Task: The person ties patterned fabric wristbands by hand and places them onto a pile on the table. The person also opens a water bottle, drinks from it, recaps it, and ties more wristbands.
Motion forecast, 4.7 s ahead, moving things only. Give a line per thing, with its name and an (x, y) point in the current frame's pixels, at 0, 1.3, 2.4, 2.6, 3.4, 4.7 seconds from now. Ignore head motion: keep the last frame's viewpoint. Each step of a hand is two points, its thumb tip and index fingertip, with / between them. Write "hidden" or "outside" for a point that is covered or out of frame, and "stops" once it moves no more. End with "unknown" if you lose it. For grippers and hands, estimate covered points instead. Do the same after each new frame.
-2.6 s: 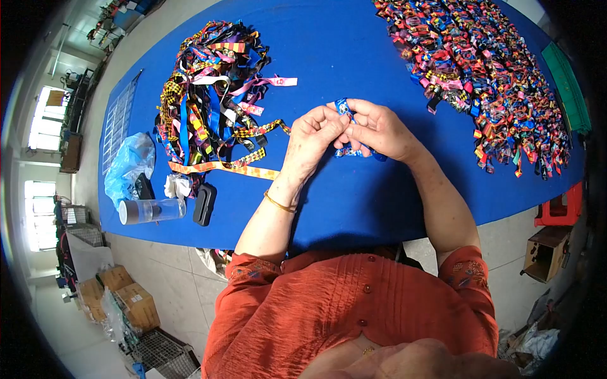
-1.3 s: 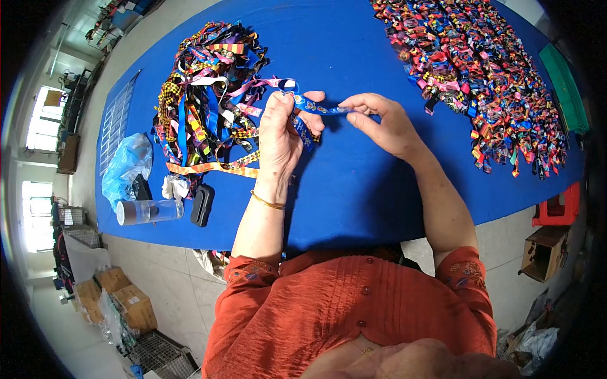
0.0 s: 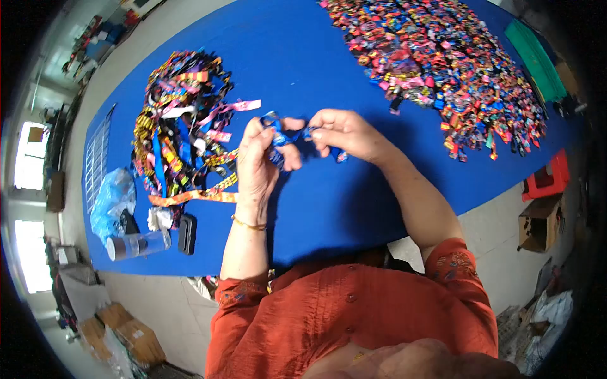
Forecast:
blue patterned fabric wristband: (283, 136) (300, 152) (308, 137) (313, 137) (302, 132) (302, 126)
left hand: (266, 127)/(271, 137) (296, 152)/(292, 150) (296, 137)/(295, 141) (302, 141)/(301, 144) (288, 128)/(292, 130) (300, 132)/(295, 130)
right hand: (313, 134)/(309, 137) (317, 143)/(316, 150) (316, 121)/(308, 128) (314, 121)/(302, 126) (320, 110)/(320, 100) (310, 125)/(314, 113)

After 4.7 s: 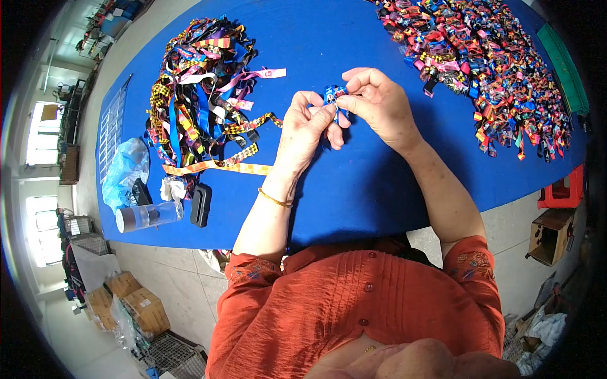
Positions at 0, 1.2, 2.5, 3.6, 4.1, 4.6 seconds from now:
blue patterned fabric wristband: (333, 97) (321, 101) (331, 103) (327, 93) (337, 97) (328, 105)
left hand: (330, 103)/(325, 101) (310, 94)/(314, 94) (320, 96)/(323, 98) (318, 96)/(321, 100) (330, 104)/(326, 100) (338, 108)/(332, 106)
right hand: (343, 97)/(347, 85) (342, 110)/(338, 106) (337, 110)/(338, 116) (340, 103)/(336, 105) (342, 106)/(342, 107) (346, 115)/(348, 109)

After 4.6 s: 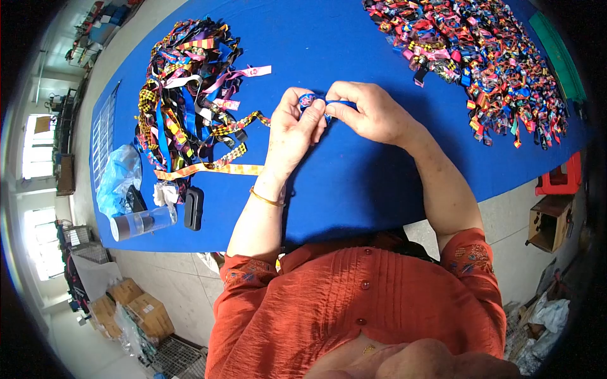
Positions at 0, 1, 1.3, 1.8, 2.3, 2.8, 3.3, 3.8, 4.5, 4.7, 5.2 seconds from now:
blue patterned fabric wristband: (313, 100) (322, 103) (314, 103) (321, 108) (322, 106) (322, 107) (330, 110) (331, 105) (325, 102) (324, 103) (327, 106)
left hand: (323, 102)/(318, 101) (325, 103)/(325, 108) (311, 99)/(317, 105) (317, 110)/(299, 114) (327, 116)/(307, 115) (331, 116)/(310, 116) (334, 121)/(313, 121) (332, 114)/(313, 118) (322, 105)/(305, 111) (320, 107)/(304, 111) (320, 111)/(309, 112)
right hand: (332, 109)/(334, 103) (331, 93)/(330, 88) (330, 107)/(329, 97) (334, 108)/(323, 98) (334, 105)/(325, 97) (334, 109)/(329, 99) (344, 115)/(330, 99) (342, 114)/(330, 95) (331, 116)/(323, 95) (331, 116)/(321, 95) (343, 75)/(326, 97)

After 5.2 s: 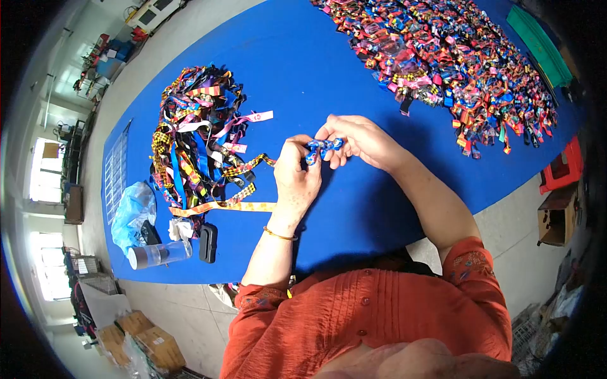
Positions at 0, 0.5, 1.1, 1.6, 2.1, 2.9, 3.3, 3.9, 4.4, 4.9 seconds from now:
blue patterned fabric wristband: (322, 147) (325, 151) (330, 157) (329, 132) (326, 138) (316, 139) (322, 146) (321, 152) (320, 154) (310, 151)
left hand: (316, 151)/(306, 153) (321, 154)/(312, 158) (330, 162)/(319, 165) (323, 146)/(316, 147) (307, 138)/(316, 143) (301, 140)/(301, 126) (315, 143)/(316, 138) (318, 145)/(316, 142) (324, 152)/(316, 149) (310, 143)/(305, 142)
right hand: (332, 118)/(321, 139) (326, 137)/(325, 145) (328, 132)/(330, 136) (333, 113)/(334, 116) (329, 123)/(329, 119) (328, 131)/(326, 123) (325, 135)/(322, 127) (327, 138)/(320, 125) (327, 128)/(326, 119) (325, 152)/(335, 153)

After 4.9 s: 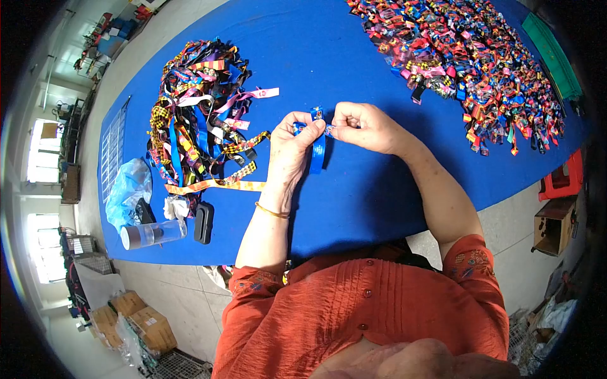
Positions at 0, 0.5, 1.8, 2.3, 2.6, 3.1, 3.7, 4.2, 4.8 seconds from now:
blue patterned fabric wristband: (318, 131) (323, 127) (323, 116) (324, 122) (325, 119) (320, 117) stops
left hand: (318, 122)/(313, 120) (334, 130)/(321, 124) (319, 112)/(329, 115) (327, 122)/(329, 125) (324, 122)/(323, 126) (302, 111)/(315, 112) (307, 111)/(316, 113) (300, 113)/(305, 118) (310, 113)/(309, 116)
right hand: (334, 133)/(344, 134) (331, 125)/(332, 126) (330, 113)/(329, 115) (331, 112)/(335, 115) (333, 108)/(337, 114) (330, 118)/(332, 121) (332, 109)/(333, 111) (334, 107)/(333, 110) (335, 102)/(336, 107)

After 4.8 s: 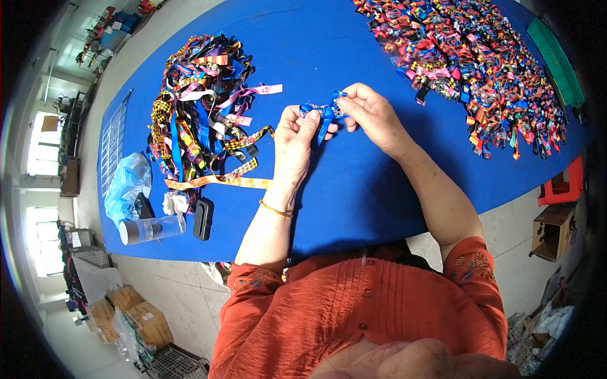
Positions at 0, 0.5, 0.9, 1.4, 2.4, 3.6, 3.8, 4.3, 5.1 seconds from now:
left hand: (315, 111)/(313, 114) (320, 116)/(312, 102) (312, 117)/(313, 111) (315, 116)/(319, 113) (314, 114)/(311, 115) (317, 114)/(314, 119) (317, 114)/(315, 120) (315, 113)/(314, 118) (312, 115)/(314, 105)
right hand: (340, 100)/(340, 105) (340, 100)/(339, 104) (338, 103)/(337, 106) (338, 102)/(338, 105) (336, 105)/(335, 106) (344, 114)/(330, 97) (344, 114)/(329, 100) (347, 109)/(333, 101) (343, 107)/(335, 103)

